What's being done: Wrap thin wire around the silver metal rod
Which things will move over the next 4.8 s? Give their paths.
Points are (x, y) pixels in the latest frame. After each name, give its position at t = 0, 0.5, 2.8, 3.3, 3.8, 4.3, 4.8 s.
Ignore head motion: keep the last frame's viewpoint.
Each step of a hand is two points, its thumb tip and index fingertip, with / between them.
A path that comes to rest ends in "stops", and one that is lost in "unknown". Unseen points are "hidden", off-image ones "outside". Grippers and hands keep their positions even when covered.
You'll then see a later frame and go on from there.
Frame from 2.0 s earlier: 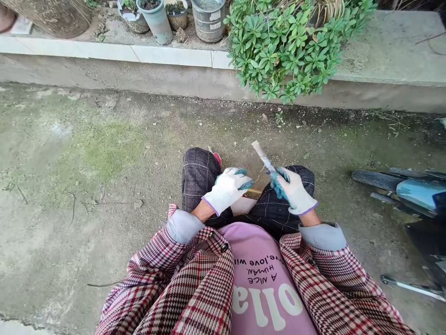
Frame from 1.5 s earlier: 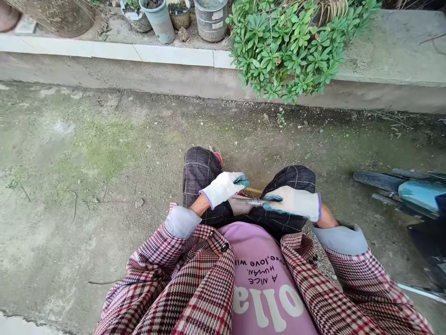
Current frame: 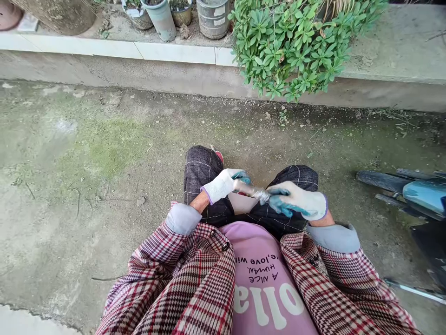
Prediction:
silver rod: (261, 195) (262, 173) (273, 155) (274, 166) (267, 166) (269, 160) (263, 163)
thin wire: (260, 179) (256, 181) (257, 159) (258, 165) (260, 171) (262, 167) (253, 170)
left hand: (246, 184)/(246, 185) (248, 185)/(250, 186) (251, 158)/(255, 158) (265, 160)/(265, 162) (255, 170)/(256, 169) (255, 174)/(254, 175) (248, 172)/(244, 176)
right hand: (268, 200)/(265, 204) (267, 181)/(270, 186) (279, 161)/(268, 167) (278, 173)/(283, 178) (271, 166)/(267, 171) (271, 164)/(264, 169) (267, 169)/(261, 174)

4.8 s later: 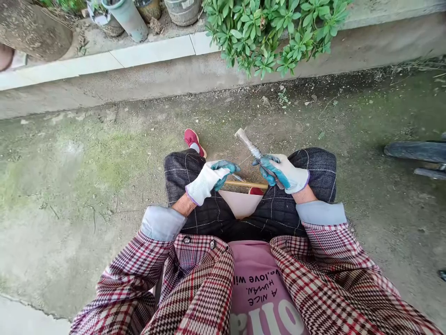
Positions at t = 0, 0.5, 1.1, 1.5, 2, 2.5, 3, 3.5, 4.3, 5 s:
silver rod: (256, 154) (255, 150) (257, 162) (271, 170) (292, 161) (288, 168) (292, 157) (291, 159) (300, 161) (317, 162)
thin wire: (245, 164) (247, 169) (257, 185) (268, 201) (281, 212) (267, 189) (265, 176) (264, 172) (273, 184) (269, 186)
left hand: (238, 168)/(236, 172) (238, 188)/(238, 186) (254, 224)/(256, 225) (263, 229)/(260, 228) (268, 249)/(259, 250) (250, 206)/(248, 209) (241, 193)/(243, 196) (237, 190)/(237, 191) (239, 207)/(234, 209) (232, 211)/(231, 207)
right hand: (261, 160)/(257, 167) (266, 162)/(268, 157) (270, 168)/(268, 158) (273, 180)/(270, 179) (285, 173)/(289, 170) (282, 179)/(289, 173) (286, 170)/(294, 165) (289, 174)/(288, 160) (291, 174)/(301, 173) (299, 177)/(301, 170)

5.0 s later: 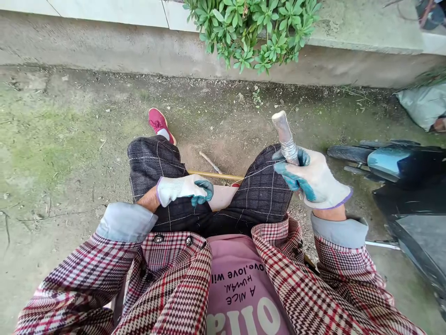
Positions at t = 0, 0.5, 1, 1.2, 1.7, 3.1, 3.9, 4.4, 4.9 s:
silver rod: (290, 154) (285, 159) (292, 155) (303, 150) (311, 147) (243, 180) (233, 182) (231, 179) (241, 169)
thin wire: (247, 177) (247, 178) (249, 175) (253, 170) (256, 164) (217, 172) hidden hidden hidden
left hand: (210, 202)/(209, 199) (209, 201)/(208, 198) (211, 200)/(210, 195) (218, 195)/(218, 191) (220, 176)/(221, 177) (194, 167)/(195, 168) (210, 183)/(210, 185) (221, 181)/(218, 181) (222, 185)/(221, 188)
right hand: (275, 167)/(276, 161) (267, 168)/(263, 167) (272, 164)/(274, 165) (284, 155)/(287, 157) (290, 154)/(293, 155) (245, 184)/(254, 183) (244, 189)/(249, 189) (234, 186)/(240, 188) unknown

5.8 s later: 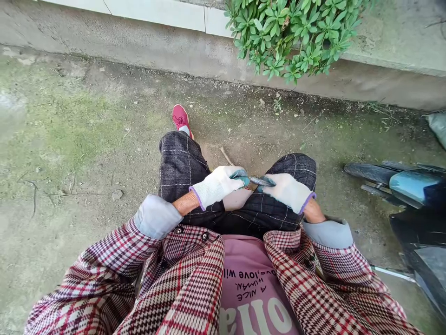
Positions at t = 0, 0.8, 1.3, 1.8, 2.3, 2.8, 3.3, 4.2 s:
silver rod: (258, 181) (259, 179) (257, 197) (271, 165) (252, 197) (272, 167) (268, 168) (261, 168)
thin wire: hidden hidden (250, 185) (258, 170) (259, 174) (260, 179) (258, 177) (254, 175)
right hand: (262, 188)/(267, 191) (262, 187)/(265, 189) (265, 207)/(262, 203) (267, 176)/(271, 177) (260, 203)/(261, 207) (269, 180)/(271, 182) unknown

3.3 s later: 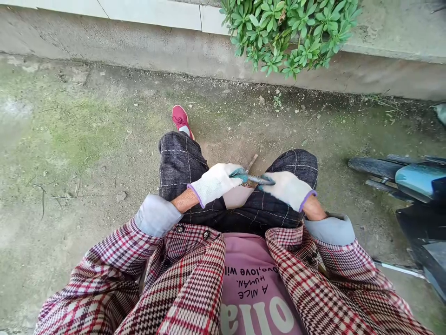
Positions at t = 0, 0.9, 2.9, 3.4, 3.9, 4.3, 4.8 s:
silver rod: (268, 165) (261, 166) hidden (245, 207) (252, 180) (259, 168) (263, 163)
thin wire: (258, 175) (254, 173) hidden (247, 193) (253, 183) (257, 175) (258, 171)
left hand: (242, 177)/(242, 179) (244, 181)/(245, 184) (245, 186)/(243, 189) (243, 184)/(242, 187) unknown

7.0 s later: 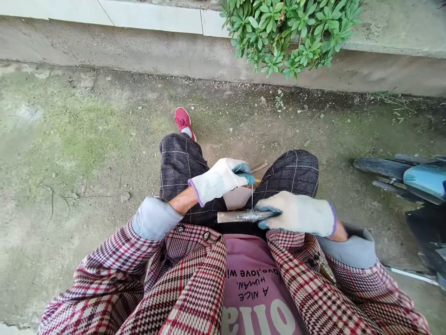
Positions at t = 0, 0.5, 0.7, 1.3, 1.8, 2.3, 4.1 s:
silver rod: (266, 186) (253, 194) (259, 188) (291, 159) (263, 173) (265, 173) (261, 186)
thin wire: (252, 197) (249, 182) (244, 177) (270, 176) (262, 181) (262, 181) (255, 184)
left hand: (249, 179)/(246, 183) (242, 170)/(242, 172) (236, 170)/(235, 170) (252, 188)/(246, 189) (254, 185)/(251, 189) (257, 187)/(251, 193) (246, 184)/(242, 188)

